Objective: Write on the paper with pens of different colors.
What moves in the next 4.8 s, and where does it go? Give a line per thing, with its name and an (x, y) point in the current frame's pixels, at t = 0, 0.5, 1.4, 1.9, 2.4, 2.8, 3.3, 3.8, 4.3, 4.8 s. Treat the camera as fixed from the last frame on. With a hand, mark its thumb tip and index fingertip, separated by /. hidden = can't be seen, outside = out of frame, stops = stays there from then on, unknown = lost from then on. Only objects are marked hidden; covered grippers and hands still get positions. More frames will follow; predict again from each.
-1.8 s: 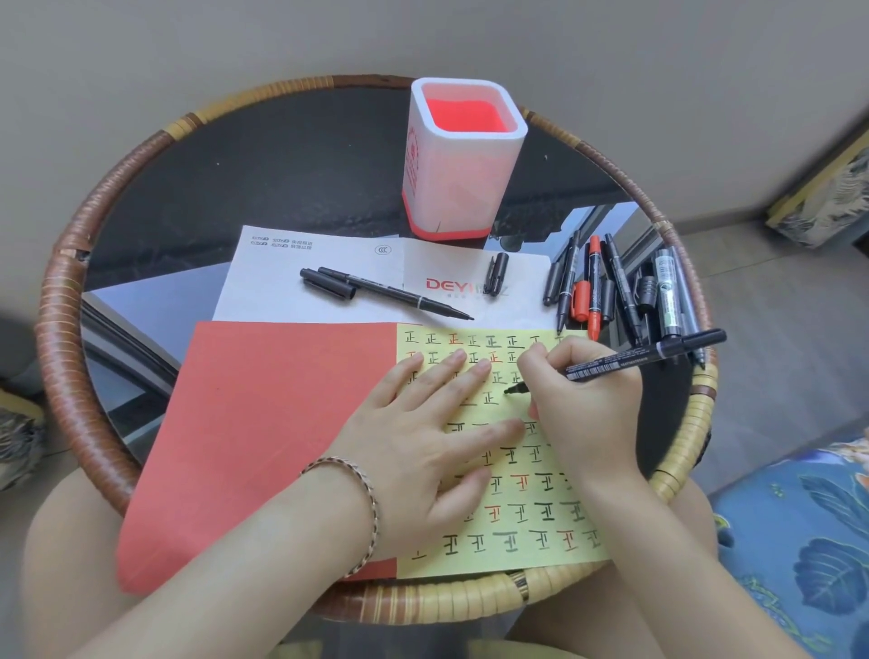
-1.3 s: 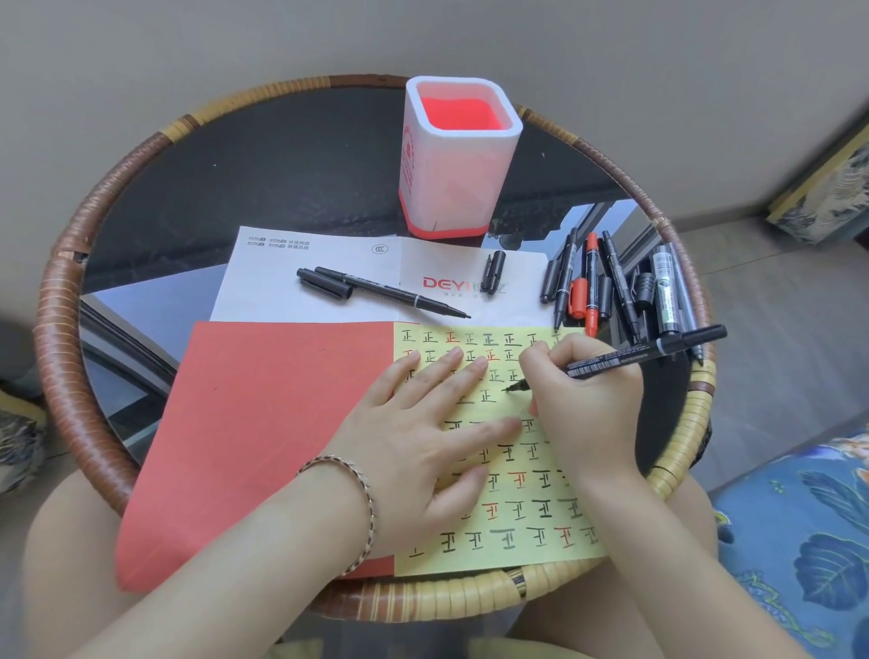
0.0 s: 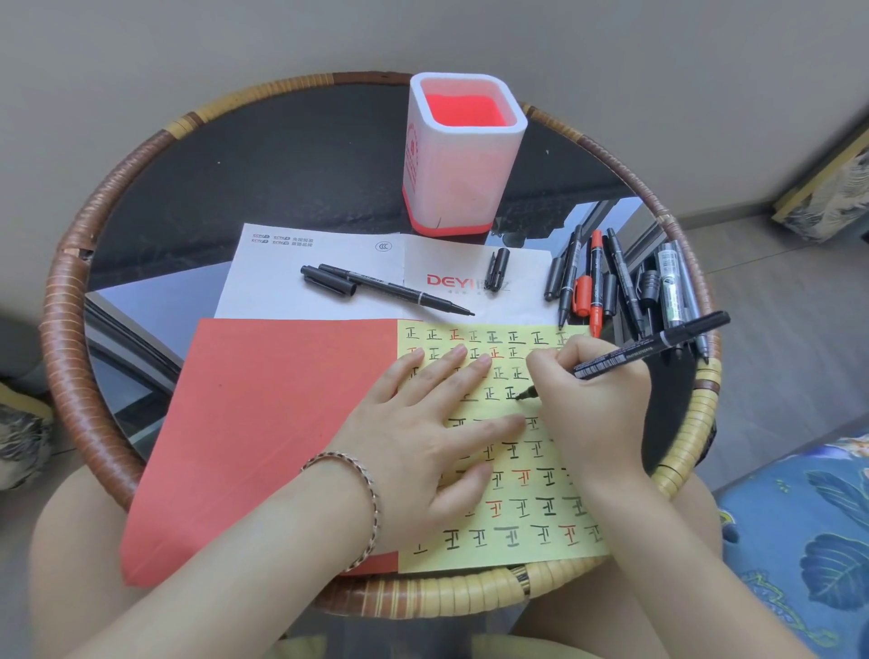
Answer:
black twin-tip marker: (625, 356) (612, 370) (513, 272) stops
black twin-tip marker: (569, 276) (569, 276) (561, 278) (566, 264) (693, 352) (672, 362) (650, 365) (639, 365) stops
left hand: (481, 461)/(509, 428) (483, 461)/(513, 426) (481, 462)/(510, 425) (482, 462)/(511, 424) (479, 462)/(505, 429) (500, 466)/(506, 437) stops
right hand: (538, 358)/(552, 395) (534, 315)/(550, 315) (563, 254)/(555, 249) (559, 247)/(553, 229) (639, 310)/(636, 344) (557, 321)/(568, 363) (557, 347)/(569, 388) (549, 345)/(561, 384) (556, 345)/(567, 383) (556, 352)/(570, 388)

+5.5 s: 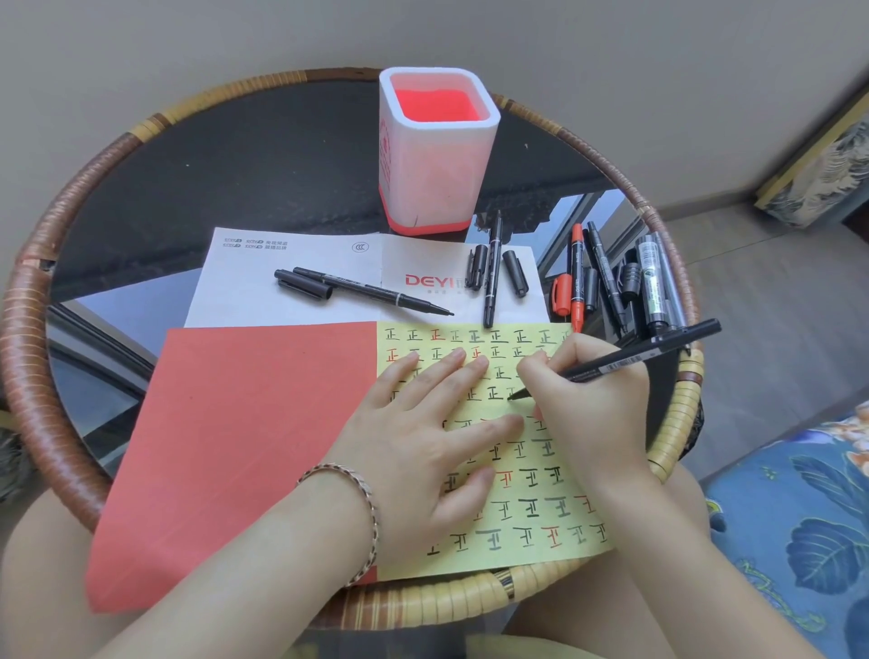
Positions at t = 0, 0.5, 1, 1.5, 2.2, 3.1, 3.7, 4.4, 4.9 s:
black twin-tip marker: (615, 360) (652, 366) (574, 281) (534, 279) stops
red twin-tip marker: (577, 277) (577, 277) (577, 277) (577, 277) (603, 266) (669, 375) (649, 369) stops
right hand: (529, 355)/(548, 392) (547, 317)/(574, 353) (567, 287)/(556, 266) (598, 250)/(577, 233) (591, 248)/(592, 207) (552, 327)/(565, 371) (551, 347)/(561, 384) (551, 346)/(561, 382) (555, 354)/(565, 391)

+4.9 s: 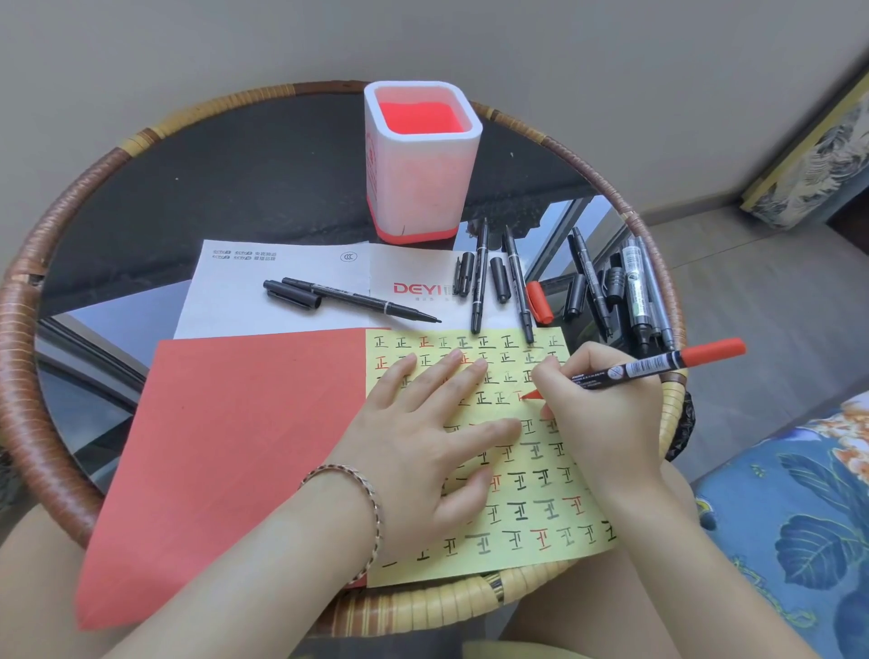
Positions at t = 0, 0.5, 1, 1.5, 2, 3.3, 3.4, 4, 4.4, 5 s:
red twin-tip marker: (635, 370) (633, 370) (654, 368) (617, 326) (557, 294) stops
black twin-tip marker: (591, 281) (591, 281) (591, 281) (591, 281) (591, 281) (706, 321) (689, 351) (657, 367) (649, 369) (649, 368)
left hand: (483, 469)/(506, 434) (483, 469)/(507, 438) (484, 467)/(509, 435) (483, 466)/(507, 435) (482, 467)/(507, 435) (484, 469)/(510, 436) (486, 469)/(508, 436) (531, 483)/(544, 432) stops
right hand: (542, 358)/(552, 394) (534, 360)/(549, 398) (560, 357)/(568, 390) (577, 293)/(565, 274) (592, 259)/(561, 246) (615, 284)/(623, 316) (621, 297)/(608, 347) (567, 346)/(578, 387) stops

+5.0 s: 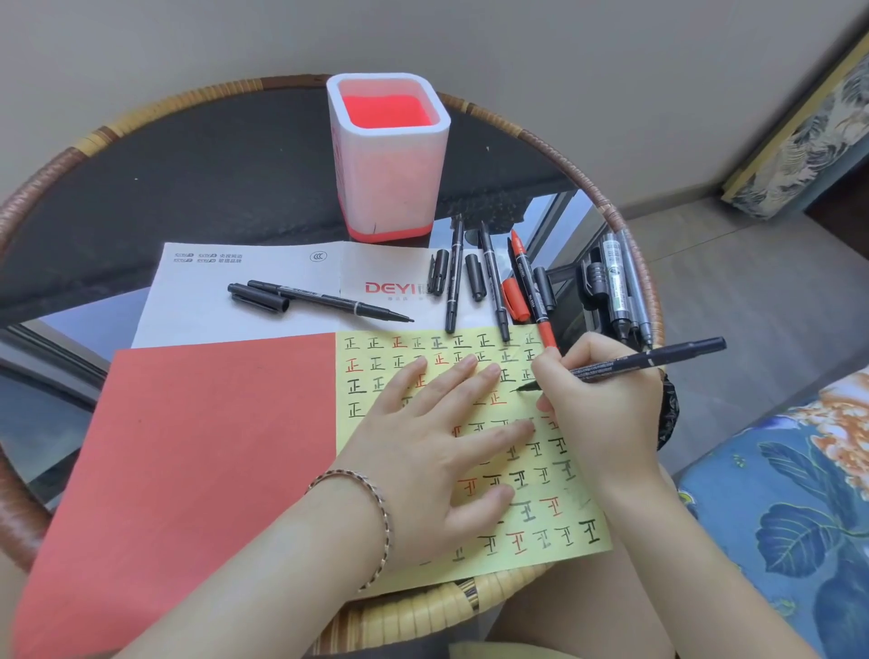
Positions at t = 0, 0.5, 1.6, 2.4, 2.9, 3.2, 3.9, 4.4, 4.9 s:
black twin-tip marker: (622, 365) (620, 365) (628, 364) (602, 284) (562, 293) stops
thick black marker with silver label: (616, 285) (616, 285) (616, 285) (616, 285) (616, 285) (606, 275) (657, 355) (629, 356) (620, 358)
left hand: (508, 483)/(526, 431) (508, 483)/(527, 430) (510, 482)/(525, 431) (518, 476)/(548, 405) (525, 475)/(553, 408) (523, 477)/(555, 405) (497, 487)/(515, 437) (510, 486)/(507, 447) (512, 482)/(524, 429)
right hand: (541, 350)/(551, 387) (540, 357)/(555, 393) (545, 360)/(565, 394) (594, 300)/(583, 275) (639, 273)/(623, 264) (583, 285)/(595, 259) (567, 328)/(558, 335) (543, 337)/(566, 375) (538, 346)/(556, 380)

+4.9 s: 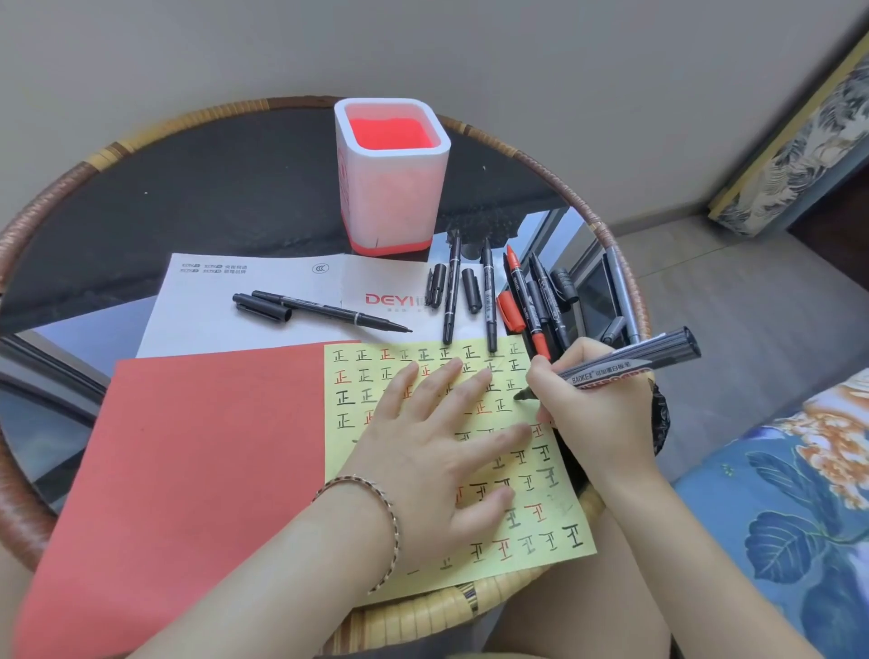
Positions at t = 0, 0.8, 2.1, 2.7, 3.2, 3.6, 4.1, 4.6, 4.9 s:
thick black marker with silver label: (611, 367) (623, 370) (626, 321) (603, 316) stops
slim grey pen: (623, 298) (623, 298) (623, 298) (623, 298) (627, 298) (711, 288) (633, 383) (643, 385) (640, 385)
left hand: (509, 486)/(520, 436) (509, 483)/(520, 434) (516, 475)/(539, 418) (514, 484)/(529, 433) (522, 481)/(548, 406) (521, 478)/(547, 406) (509, 487)/(519, 438) stops
right hand: (534, 356)/(550, 388) (546, 363)/(569, 392) (594, 314)/(613, 291) (637, 287)/(621, 276) (612, 299)/(629, 298) (638, 276)/(650, 315) (543, 337)/(554, 361) (564, 370)/(588, 402) (557, 366)/(580, 399)

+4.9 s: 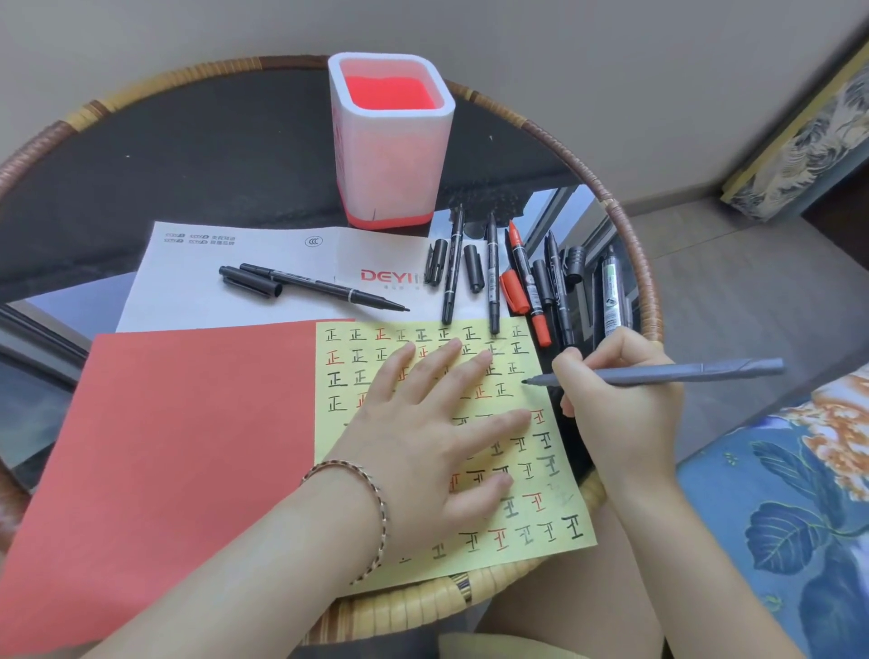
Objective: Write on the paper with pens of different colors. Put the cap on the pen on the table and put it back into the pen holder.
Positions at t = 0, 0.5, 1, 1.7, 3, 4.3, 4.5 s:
slim grey pen: (656, 374) (658, 372) (660, 374) (654, 372) (675, 341) (493, 367) (604, 298)
small grey pen cap: hidden hidden hidden hidden hidden (412, 316) (379, 310)
left hand: (506, 473)/(517, 423) (505, 472)/(517, 422) (507, 471)/(519, 421) (506, 470)/(521, 421) (517, 468)/(545, 392) (413, 325)/(426, 315) (376, 315)/(385, 303)
right hand: (562, 350)/(586, 386) (569, 351)/(596, 383) (567, 362)/(596, 391) (562, 359)/(588, 392) (598, 330)/(624, 327) (397, 360)/(459, 339) (611, 221)/(497, 266)

